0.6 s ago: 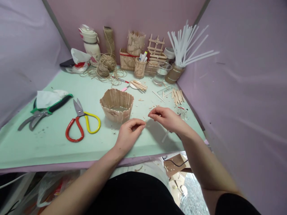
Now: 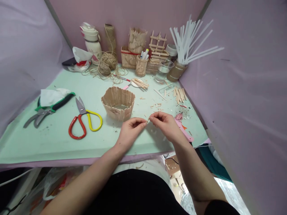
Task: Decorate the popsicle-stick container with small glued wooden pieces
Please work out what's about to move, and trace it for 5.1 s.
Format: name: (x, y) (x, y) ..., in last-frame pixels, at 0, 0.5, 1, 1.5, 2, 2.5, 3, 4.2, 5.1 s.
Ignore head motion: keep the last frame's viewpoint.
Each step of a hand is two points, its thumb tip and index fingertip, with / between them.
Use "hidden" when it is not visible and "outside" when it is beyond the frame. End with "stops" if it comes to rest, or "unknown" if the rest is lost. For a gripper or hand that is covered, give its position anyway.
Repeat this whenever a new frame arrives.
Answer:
right hand: (151, 118)/(150, 120) (149, 121)/(148, 124) (149, 121)/(147, 124) (150, 122)/(148, 124) (150, 122)/(149, 125) (151, 121)/(150, 127) (154, 120)/(152, 123) (155, 116)/(154, 118) (147, 120)/(146, 122)

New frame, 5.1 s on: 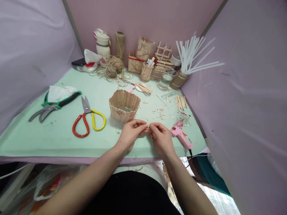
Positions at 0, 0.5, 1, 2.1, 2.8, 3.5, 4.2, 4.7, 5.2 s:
pink hot glue gun: (180, 134) (180, 134) (180, 134) (185, 129) (167, 144) (167, 143) (167, 143) (166, 144) (187, 130)
small wooden decoration piece: (148, 125) (148, 125) (144, 129) (145, 127) (143, 127) stops
left hand: (149, 124)/(146, 124) (149, 124)/(147, 124) (146, 128)/(143, 127) (145, 126)/(143, 126) (143, 126)/(141, 126) stops
right hand: (150, 124)/(149, 125) (150, 124)/(150, 127) (153, 128)/(149, 130) (184, 136)/(181, 131) (166, 148)/(157, 147) (165, 147)/(157, 147) (164, 147)/(158, 150) (164, 148)/(158, 150) (183, 134)/(184, 132)

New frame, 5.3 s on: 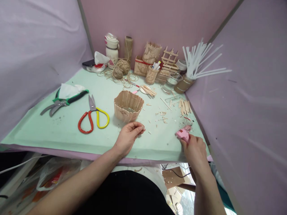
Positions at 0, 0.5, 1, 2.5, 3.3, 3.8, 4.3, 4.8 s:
right hand: (184, 139)/(189, 135) (154, 130)/(153, 132) (151, 127)/(150, 129) (148, 127)/(148, 129) (148, 129)/(148, 132) stops

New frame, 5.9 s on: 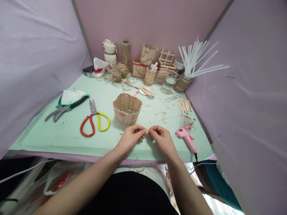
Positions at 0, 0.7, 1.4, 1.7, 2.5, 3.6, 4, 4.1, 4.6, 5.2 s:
small wooden decoration piece: (147, 131) (147, 131) (147, 132) (147, 132) (146, 132) (142, 134) (143, 138) stops
left hand: (148, 129)/(147, 131) (149, 130)/(147, 132) (149, 130)/(147, 133) (148, 131)/(147, 133) (148, 131)/(147, 133) (143, 132)/(143, 134) (143, 137)/(143, 139) stops
right hand: (150, 129)/(149, 133) (149, 130)/(150, 134) (149, 131)/(150, 135) (149, 131)/(150, 134) (149, 131)/(150, 134) (148, 134)/(148, 137) (147, 137)/(147, 140) stops

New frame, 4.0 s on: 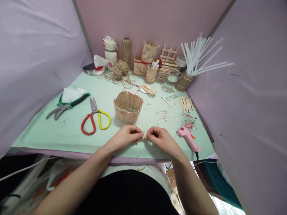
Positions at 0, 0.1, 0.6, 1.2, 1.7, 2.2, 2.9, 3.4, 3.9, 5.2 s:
small wooden decoration piece: (144, 137) (144, 137) (144, 136) (144, 137) (138, 134) (144, 134) (144, 135) (144, 136) (143, 135) (140, 132)
left hand: (144, 135)/(144, 138) (144, 135)/(144, 138) (144, 135)/(145, 137) (143, 134)/(143, 137) (139, 130)/(138, 133) (143, 132)/(143, 135) (143, 133)/(143, 135) (143, 133)/(143, 135) (142, 132)/(142, 134) (140, 131)/(140, 133)
right hand: (148, 136)/(148, 138) (148, 136)/(148, 138) (148, 136)/(147, 139) (148, 135)/(146, 138) (187, 137)/(191, 137) (148, 134)/(147, 136) (146, 134)/(146, 137) (146, 134)/(146, 138) (146, 133)/(145, 136) (165, 136)/(164, 130)

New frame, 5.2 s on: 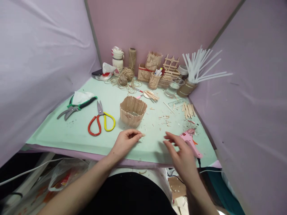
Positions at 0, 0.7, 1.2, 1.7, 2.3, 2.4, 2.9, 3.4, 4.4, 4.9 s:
pink hot glue gun: (190, 142) (189, 140) (195, 142) (170, 147) (171, 146) (170, 150) (163, 152) (161, 153) stops
small wooden decoration piece: (143, 135) (136, 130) (134, 128) (133, 128) (136, 140) (135, 142) (131, 148) (130, 150) stops
left hand: (143, 134)/(143, 136) (135, 131)/(135, 131) (132, 129)/(132, 130) (132, 129)/(131, 129) (130, 142)/(136, 140) (129, 146)/(136, 143) (123, 153)/(131, 155) (125, 155)/(131, 156) (125, 156)/(132, 158) (125, 155)/(129, 161)
right hand: (167, 140)/(166, 134) (188, 145)/(194, 141) (193, 144)/(194, 144) (163, 150)/(163, 149) (167, 151)/(162, 159) (167, 156)/(164, 163) (164, 158)/(168, 176) (162, 159)/(168, 177) (162, 159)/(168, 177) (162, 160)/(161, 172)

